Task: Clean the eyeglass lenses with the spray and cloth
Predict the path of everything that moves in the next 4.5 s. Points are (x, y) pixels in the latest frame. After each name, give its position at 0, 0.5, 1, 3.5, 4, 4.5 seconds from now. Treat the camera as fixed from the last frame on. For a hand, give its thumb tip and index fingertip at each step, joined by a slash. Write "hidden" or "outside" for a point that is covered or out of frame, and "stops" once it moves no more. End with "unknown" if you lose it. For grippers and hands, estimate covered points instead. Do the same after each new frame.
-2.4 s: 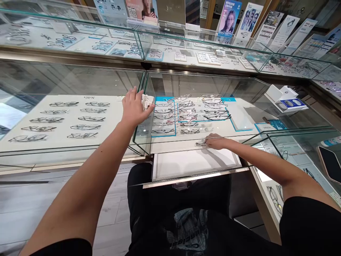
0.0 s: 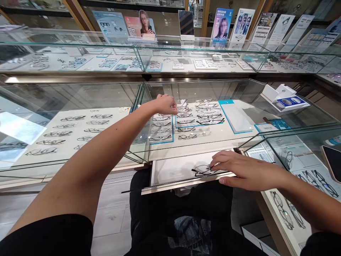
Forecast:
black eyeglasses with tag: (205, 171) (204, 175) (205, 173) (185, 135) stops
bunch of thin pinkish eyeglasses: (182, 109) (241, 105) (242, 109) (235, 111) stops
left hand: (176, 113)/(173, 112) (236, 111)/(232, 105) (244, 117)/(237, 109) (145, 117)/(147, 120) (146, 119)/(148, 122) (152, 121)/(152, 123)

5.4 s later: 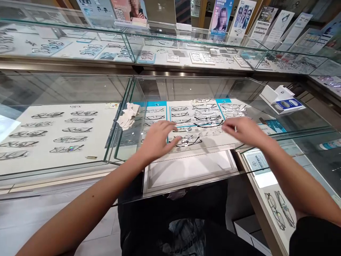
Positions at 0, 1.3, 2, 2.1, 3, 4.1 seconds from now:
left hand: (180, 137)/(178, 133) (152, 120)/(151, 123) stops
right hand: (223, 127)/(226, 133) (233, 104)/(231, 106) (240, 115)/(238, 116) (238, 114)/(238, 116) (240, 115)/(238, 113) (186, 138)/(184, 137)

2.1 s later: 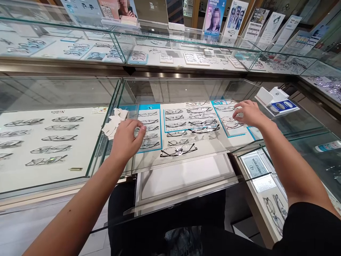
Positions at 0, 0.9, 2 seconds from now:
right hand: (235, 117)/(234, 119) (237, 118)/(235, 116) (182, 143)/(180, 142)

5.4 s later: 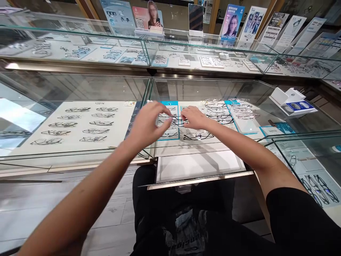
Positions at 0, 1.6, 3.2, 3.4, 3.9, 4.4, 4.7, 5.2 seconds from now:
dark thin-framed eyeglasses: hidden hidden hidden (184, 152) (173, 160) (173, 104) (173, 107) (175, 106)
left hand: (173, 120)/(172, 117) (153, 105)/(154, 107) (150, 103)/(149, 106) (150, 102)/(150, 106) stops
right hand: (185, 124)/(184, 122) (185, 170)/(187, 173) unknown

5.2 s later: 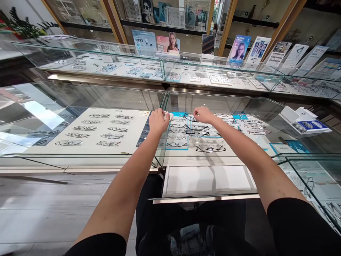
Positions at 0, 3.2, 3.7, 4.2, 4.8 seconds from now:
dark thin-framed eyeglasses: (188, 117) (196, 123) stops
dark oval-lens eyeglasses: hidden hidden (187, 165) (194, 109) (194, 111)
left hand: (168, 114)/(165, 115) (166, 117)/(165, 120) (170, 111)/(168, 120) (171, 111)/(167, 108) (171, 112)/(166, 108)

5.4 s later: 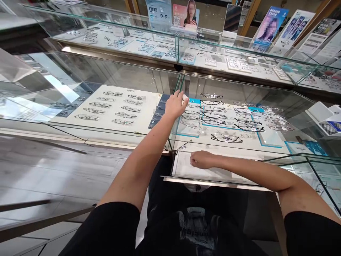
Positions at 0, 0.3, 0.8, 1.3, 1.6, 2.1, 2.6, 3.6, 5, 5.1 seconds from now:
white cleaning cloth: (185, 98) (185, 98) (185, 99) (185, 100) (174, 96) (149, 100) (149, 100) (152, 99) (149, 97) (149, 99)
black wire-rim eyeglasses: (183, 146) (183, 146) (181, 146) (182, 158) (181, 175) (176, 115) (173, 116) (181, 114) stops
left hand: (187, 98)/(183, 91) (187, 98)/(183, 94) (187, 100)/(184, 96) (184, 102)/(184, 100) (174, 98)/(174, 96) (150, 102)/(148, 100) (150, 102)/(149, 100) (154, 99)/(151, 101) (151, 97)/(149, 101) (152, 97)/(149, 101)
right hand: (192, 163)/(194, 166) (190, 149)/(189, 150) (187, 148)/(185, 151) (186, 155)/(185, 157) (187, 165)/(181, 167) (183, 115)/(185, 120) (183, 113)/(185, 117) (169, 169)/(174, 172) unknown

